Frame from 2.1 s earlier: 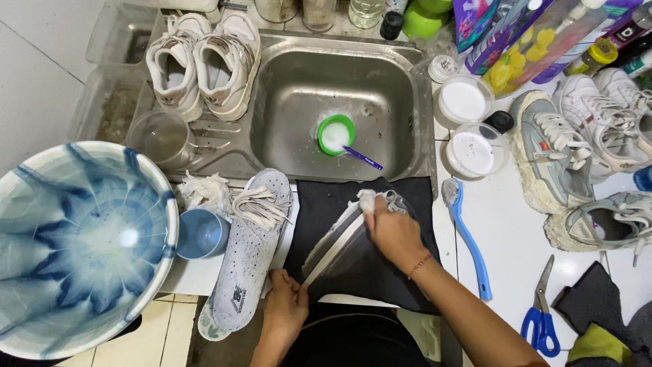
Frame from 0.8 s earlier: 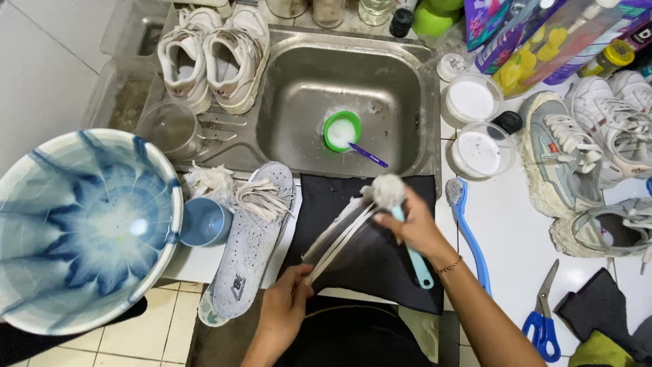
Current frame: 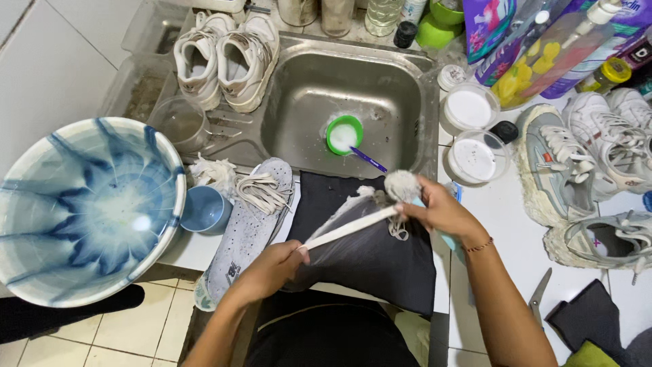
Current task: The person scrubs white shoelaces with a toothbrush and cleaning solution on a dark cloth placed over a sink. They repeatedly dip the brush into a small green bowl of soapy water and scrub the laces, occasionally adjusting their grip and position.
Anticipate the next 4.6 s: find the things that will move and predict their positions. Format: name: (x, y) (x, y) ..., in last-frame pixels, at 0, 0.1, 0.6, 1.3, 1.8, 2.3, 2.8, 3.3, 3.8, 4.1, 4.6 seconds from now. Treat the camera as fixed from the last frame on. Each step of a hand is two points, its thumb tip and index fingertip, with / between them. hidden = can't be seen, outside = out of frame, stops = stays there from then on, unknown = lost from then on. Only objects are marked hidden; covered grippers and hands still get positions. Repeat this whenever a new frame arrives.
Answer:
light teal scrub brush with white bristles: (424, 208) (415, 194) (379, 231) (322, 267) (410, 242) (317, 271) (320, 272) (324, 265) (330, 258) (386, 237) (401, 243)
white shoelaces: (354, 225) (352, 218) (337, 221) (347, 219) (348, 217) (356, 216) (353, 214) (355, 213) (348, 213) (341, 222) (352, 209)
left hand: (304, 250)/(305, 266) (301, 254)/(304, 274) (292, 264)/(294, 282) (290, 266)/(294, 283) (291, 260)/(293, 281) (289, 264)/(289, 285) (287, 264)/(291, 284) (287, 269)/(292, 285) (287, 268)/(291, 284) (297, 270)/(293, 284) (338, 235)/(325, 231)
right hand: (398, 209)/(394, 182) (393, 201)/(406, 180) (360, 221)/(372, 209) (300, 258)/(311, 248) (404, 191)/(397, 216) (293, 265)/(308, 256) (298, 269)/(311, 257) (300, 258)/(312, 245) (312, 254)/(319, 242) (360, 203)/(374, 194) (399, 200)/(393, 199)

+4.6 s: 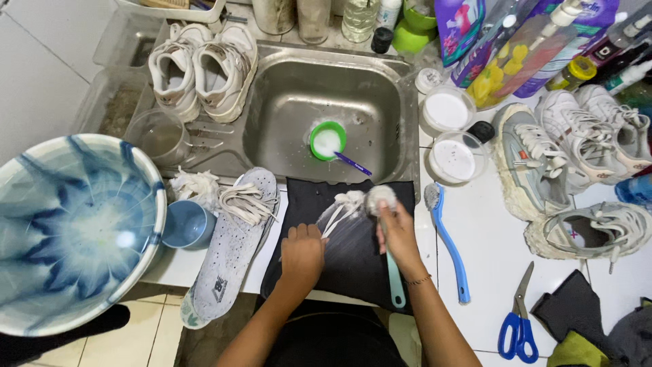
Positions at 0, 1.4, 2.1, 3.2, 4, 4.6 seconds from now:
light teal scrub brush with white bristles: (389, 247) (382, 290) (330, 274) (325, 282) (356, 271) (320, 277)
white shoelaces: (339, 215) (331, 246) (338, 249) (349, 238) (324, 244) (342, 233)
left hand: (326, 242)/(313, 238) (271, 297)/(270, 294) (271, 293)/(273, 295) (285, 280)/(286, 281) stops
right hand: (384, 204)/(378, 203) (360, 249)/(365, 245) (313, 263)/(307, 235) (304, 271)/(305, 249) (326, 239)/(322, 232) (295, 257)/(291, 278)

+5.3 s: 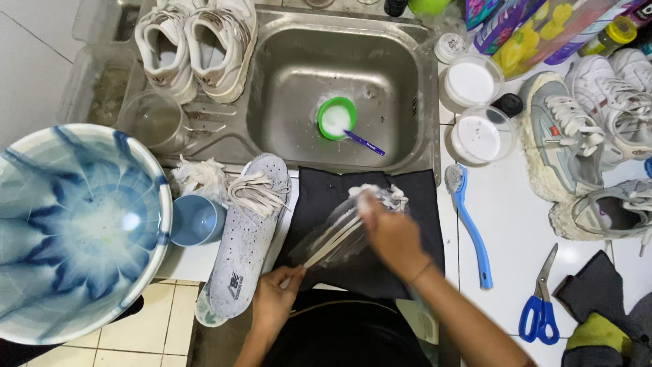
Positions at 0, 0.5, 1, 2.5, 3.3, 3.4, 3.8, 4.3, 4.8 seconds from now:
light teal scrub brush with white bristles: (385, 228) (377, 241) (366, 252) (376, 253) (364, 269) (408, 237) (403, 247) (424, 233) (363, 269)
white shoelaces: (344, 230) (339, 234) (340, 232) (345, 241) (349, 214) (345, 220) (343, 223) (343, 220) (351, 212)
left hand: (302, 271)/(304, 272) (303, 271)/(305, 268) (303, 270)/(305, 273) (310, 250)/(309, 271) (301, 264)/(305, 281) (299, 266)/(303, 283) (298, 269)/(297, 290) (297, 272)/(298, 286) (297, 272)/(299, 283)
right hand: (366, 214)/(369, 189) (355, 226)/(355, 204) (347, 230)/(336, 214) (343, 248)/(340, 229) (331, 245)/(333, 241) (373, 207)/(385, 201) (370, 217)/(377, 209) (380, 199)/(395, 191) (316, 248)/(327, 247)

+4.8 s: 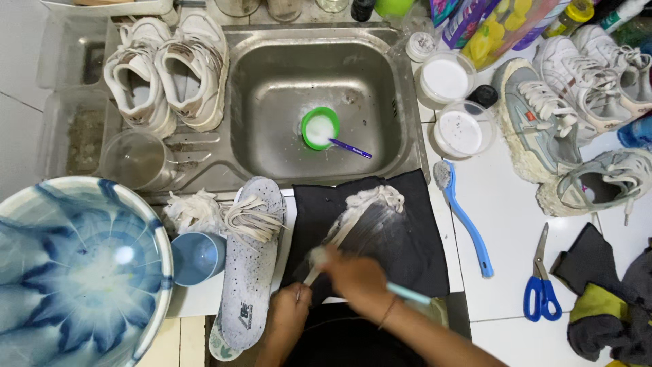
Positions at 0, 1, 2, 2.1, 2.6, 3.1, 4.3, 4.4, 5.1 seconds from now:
light teal scrub brush with white bristles: (369, 279) (397, 243) (376, 207) (356, 202) (317, 185) (411, 197) hidden hidden (460, 260)
white shoelaces: (348, 222) (336, 233) (337, 240) (338, 241) (328, 236) (338, 232) (327, 222) (322, 225) (359, 220)
left hand: (304, 291)/(308, 300) (303, 288)/(307, 303) (304, 291)/(307, 305) (302, 292)/(304, 308) (297, 295)/(296, 313) (315, 297)/(326, 306) (262, 201)/(273, 215) (229, 203)/(247, 197) (344, 247)/(348, 231)
right hand: (321, 266)/(331, 262) (371, 218)/(367, 219) (345, 201)/(348, 174) (326, 197)/(327, 175) (292, 189)/(295, 164) (394, 201)/(404, 186) (380, 243)/(384, 253) (377, 248)/(383, 256) (389, 198)/(393, 212)

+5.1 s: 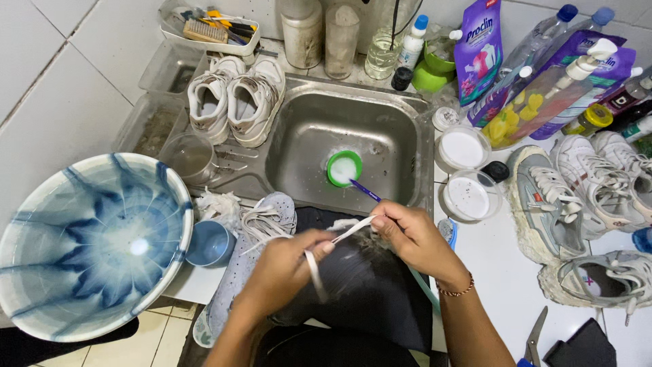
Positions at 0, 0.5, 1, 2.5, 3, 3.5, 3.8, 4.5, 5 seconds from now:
light teal scrub brush with white bristles: (424, 285) (409, 273) (500, 217) (371, 272) (389, 263) (402, 258) (392, 277) (368, 297) (363, 295)
white shoelaces: (346, 232) (342, 247) (345, 244) (335, 260) (337, 259) (337, 262) (334, 266) (351, 255) (350, 252)
left hand: (329, 250)/(337, 241) (318, 279)/(312, 287) (317, 281)/(309, 285) (309, 297)/(302, 297) (309, 296)/(302, 296) (308, 295)/(301, 294) stops
right hand: (374, 218)/(377, 233) (382, 267)/(398, 238) (457, 193)/(472, 190) (335, 260)/(331, 242) (354, 243)/(353, 232) (360, 239)/(366, 221) (360, 260)/(365, 268) (324, 282)/(324, 256) (315, 278)/(318, 263)

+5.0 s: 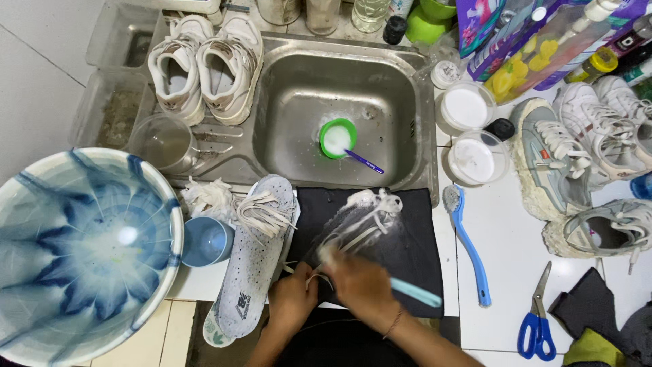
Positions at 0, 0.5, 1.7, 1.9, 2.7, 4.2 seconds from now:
light teal scrub brush with white bristles: (379, 277) (404, 265) (376, 282) (418, 241) (390, 278) (451, 250)
white shoelaces: (357, 230) (341, 245) (354, 239) (350, 245) (362, 233) (360, 239)
left hand: (315, 279)/(308, 277) (316, 280)/(309, 283) (313, 295)/(321, 281) (314, 294)/(320, 282) (315, 294)/(320, 282) (343, 276)/(330, 276)
right hand: (326, 266)/(328, 249) (365, 240)/(372, 217) (328, 278)/(323, 257) (373, 221)/(378, 201) (350, 269)/(336, 251) (448, 208)/(439, 198)

